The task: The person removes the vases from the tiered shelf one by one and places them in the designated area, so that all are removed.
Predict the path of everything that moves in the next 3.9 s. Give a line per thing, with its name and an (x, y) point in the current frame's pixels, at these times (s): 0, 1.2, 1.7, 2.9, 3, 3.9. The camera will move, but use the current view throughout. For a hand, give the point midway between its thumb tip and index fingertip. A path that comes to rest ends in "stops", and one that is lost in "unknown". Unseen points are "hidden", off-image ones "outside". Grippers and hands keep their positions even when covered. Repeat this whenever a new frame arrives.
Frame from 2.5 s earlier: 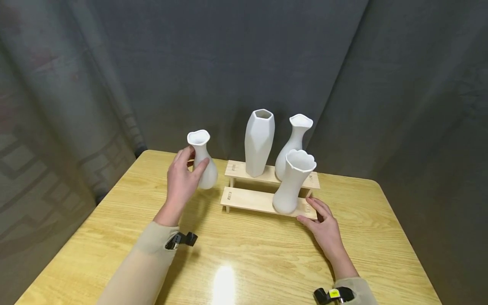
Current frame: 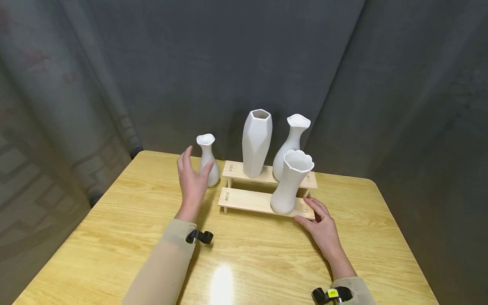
left hand: (203, 154) (274, 163) (294, 168) (297, 175) (297, 175) (290, 175)

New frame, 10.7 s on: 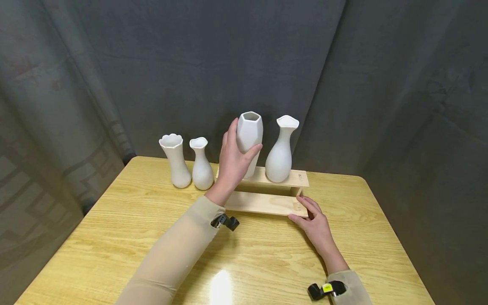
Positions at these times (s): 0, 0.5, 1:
white faceted vase: (249, 145) (248, 146) (239, 155)
left hand: (251, 131) (250, 132) (240, 143)

